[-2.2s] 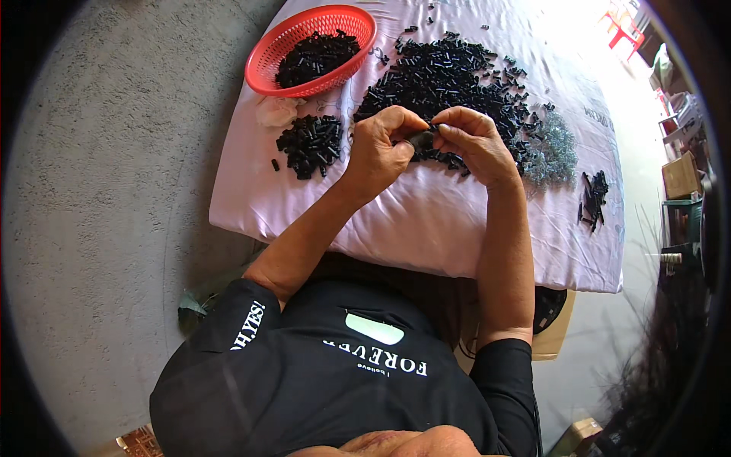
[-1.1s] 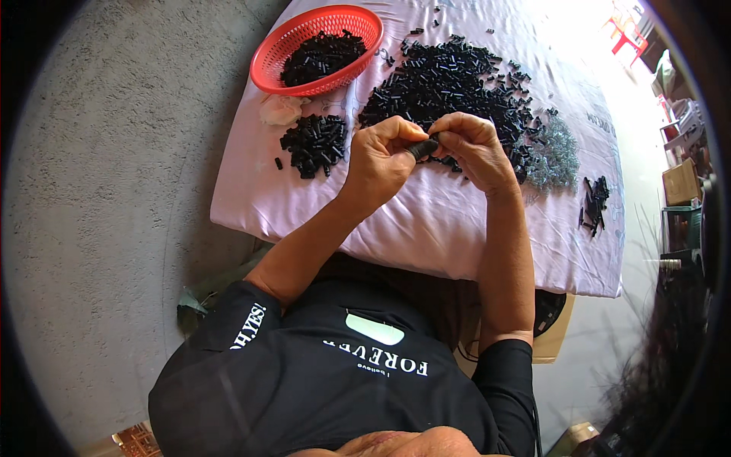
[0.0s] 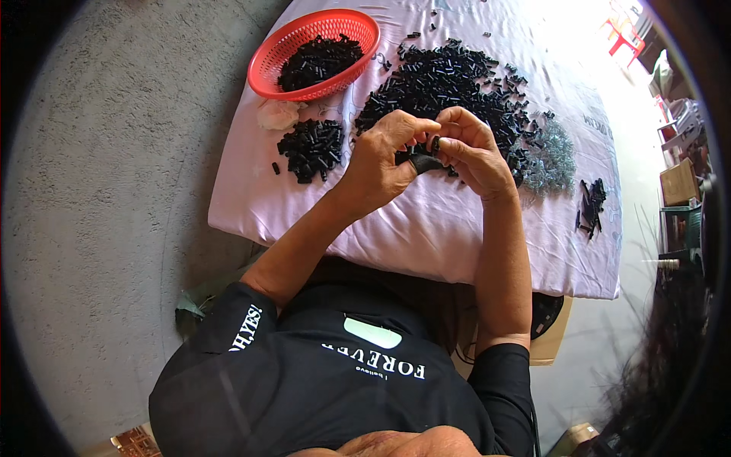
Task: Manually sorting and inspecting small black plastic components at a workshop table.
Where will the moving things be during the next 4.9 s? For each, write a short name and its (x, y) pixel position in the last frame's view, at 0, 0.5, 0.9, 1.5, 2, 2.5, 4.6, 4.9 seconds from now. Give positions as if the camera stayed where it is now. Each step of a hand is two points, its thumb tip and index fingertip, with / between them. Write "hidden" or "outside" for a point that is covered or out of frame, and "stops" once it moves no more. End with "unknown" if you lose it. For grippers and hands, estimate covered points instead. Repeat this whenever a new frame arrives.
small black plastic clip: (435, 144) (441, 145) (441, 146) (425, 163) hidden hidden hidden hidden
small bunch of black plastic clips: (312, 150) (312, 150) (312, 150) (312, 150) (312, 150) (312, 150) (290, 143) (292, 143)
left hand: (430, 158)/(434, 130) (432, 156)/(444, 137) (432, 157)/(443, 140) (412, 168)/(425, 153) (380, 166)/(390, 149) (307, 187)/(317, 167) (351, 163)/(349, 128) (345, 162)/(351, 136)
right hand: (443, 140)/(437, 124) (445, 140)/(439, 118) (446, 142)/(439, 122) (432, 158)/(423, 136) (454, 132)/(443, 117) (480, 120)/(466, 108) (501, 97)/(498, 95) (494, 92)/(492, 91)

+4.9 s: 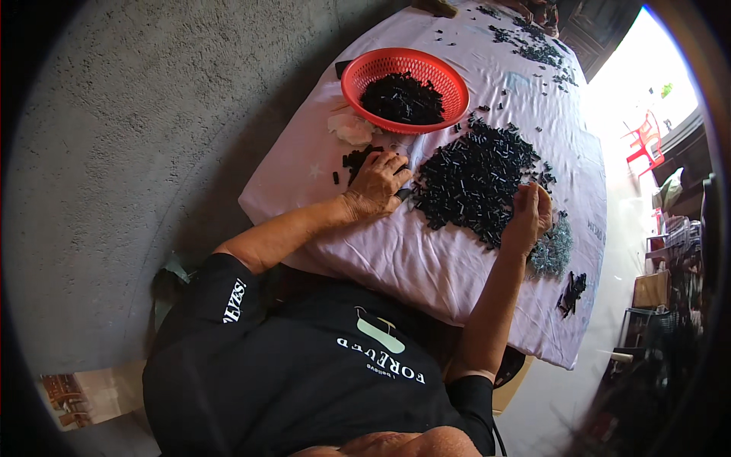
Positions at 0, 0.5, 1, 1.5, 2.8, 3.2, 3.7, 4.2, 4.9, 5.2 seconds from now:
small bunch of black plastic clips: (359, 161) (358, 162) (359, 160) (358, 161) (386, 181) (386, 181) (389, 177) (386, 174) (373, 176) (373, 176)
left hand: (394, 195)/(409, 175) (396, 193)/(401, 179) (399, 188)/(401, 179) (403, 184)/(399, 177) (387, 147)/(384, 140) (392, 209)/(395, 168) (381, 199)/(389, 174) (376, 189)/(384, 171) (391, 126)/(385, 117) (405, 86)/(405, 78)

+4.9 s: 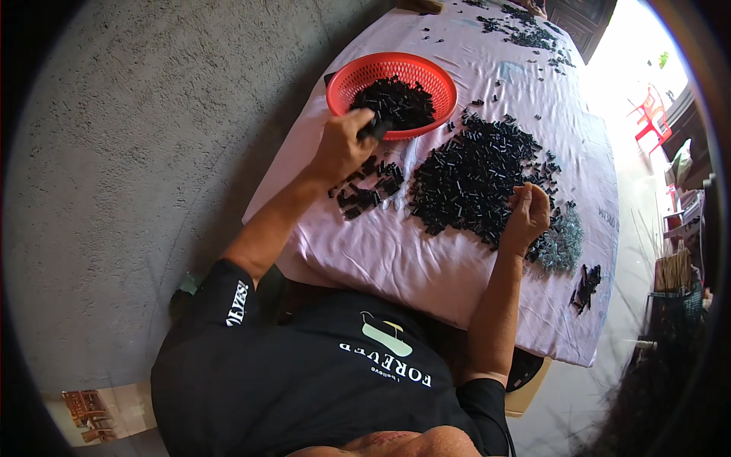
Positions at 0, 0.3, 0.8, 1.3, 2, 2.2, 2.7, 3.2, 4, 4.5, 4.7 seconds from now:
small bunch of black plastic clips: (368, 189) (368, 189) (385, 183) (345, 181) (343, 180) (344, 180) (345, 180) (344, 179) (348, 192) (348, 192) (355, 190)
left hand: (378, 135)/(370, 126) (390, 91)/(390, 82) (388, 181)/(397, 169) (379, 200)/(390, 182) (385, 201)/(394, 182) (385, 200)/(394, 184) (384, 200)/(394, 183) (383, 195)/(392, 180) (385, 85)/(390, 78) (347, 173)/(358, 159) (352, 174)/(367, 161)

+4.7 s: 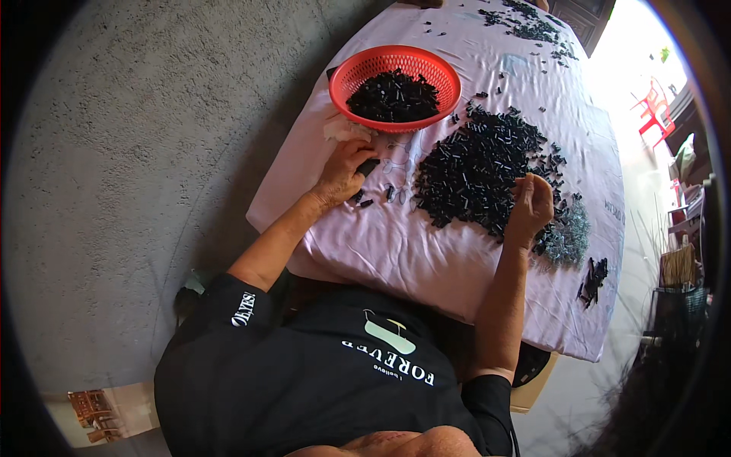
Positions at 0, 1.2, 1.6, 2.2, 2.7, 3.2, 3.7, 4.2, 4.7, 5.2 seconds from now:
small bunch of black plastic clips: (361, 183) (372, 188) (364, 178) (366, 189) (367, 190) (355, 189) (343, 189) (346, 191) (350, 193) hidden
left hand: (358, 167)/(372, 153) (373, 190)/(384, 176) (382, 204)/(381, 176) (368, 192)/(370, 184) (376, 192)/(370, 187) (375, 168)/(368, 166) (394, 62)/(396, 75) (359, 182)/(350, 171) (353, 198)/(352, 188) (354, 193)/(355, 184)

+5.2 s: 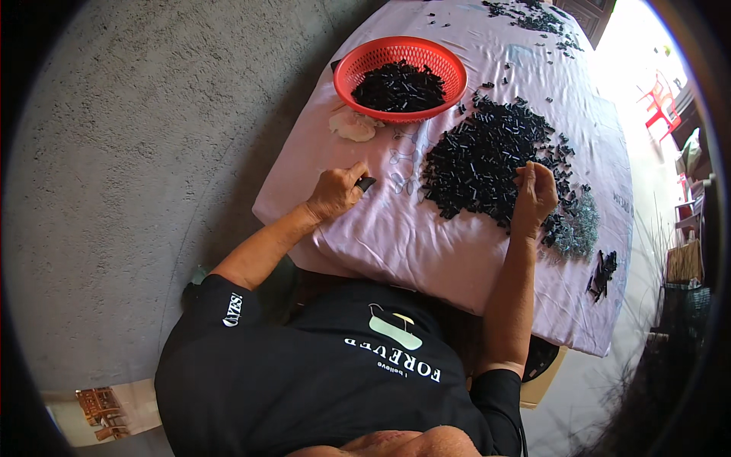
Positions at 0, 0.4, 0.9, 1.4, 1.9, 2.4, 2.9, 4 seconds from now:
large pile of black plastic parts: (489, 158) (489, 158) (489, 158) (489, 158) (489, 158) (489, 158) (500, 159) (499, 174)
left hand: (360, 186)/(361, 177) (374, 85)/(375, 77) (364, 102)/(364, 108) (347, 192)/(348, 184) (333, 202)/(344, 197) (397, 103)/(419, 88) (475, 174)/(483, 144) (524, 147)/(522, 141)

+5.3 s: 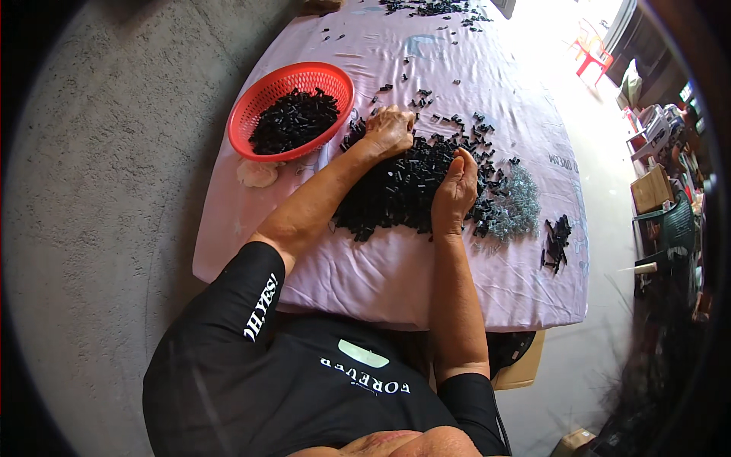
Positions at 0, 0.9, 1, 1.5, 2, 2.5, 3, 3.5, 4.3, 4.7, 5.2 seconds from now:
large pile of black plastic parts: (413, 177) (402, 181) (404, 180) (413, 183) (410, 190) (406, 186) (403, 184) (400, 188) (402, 186) (403, 196) (397, 176)
left hand: (404, 133)/(407, 129) (366, 163)/(370, 137) (366, 158)/(367, 128) (409, 152)/(412, 135) (404, 190)/(422, 186) (402, 135)/(412, 128) (387, 132)/(391, 126) (381, 164)/(384, 159) (397, 137)/(405, 130) (428, 167)/(436, 164) (402, 228)/(425, 216)
right hand: (456, 158)/(458, 151) (429, 163)/(426, 158) (452, 157)/(448, 149) (470, 159)/(474, 152) (445, 161)/(446, 157) (439, 160)/(435, 155) (430, 162)/(431, 157) (415, 167)/(417, 163) (445, 162)/(438, 156) (455, 161)/(452, 149) (460, 160)/(450, 148)

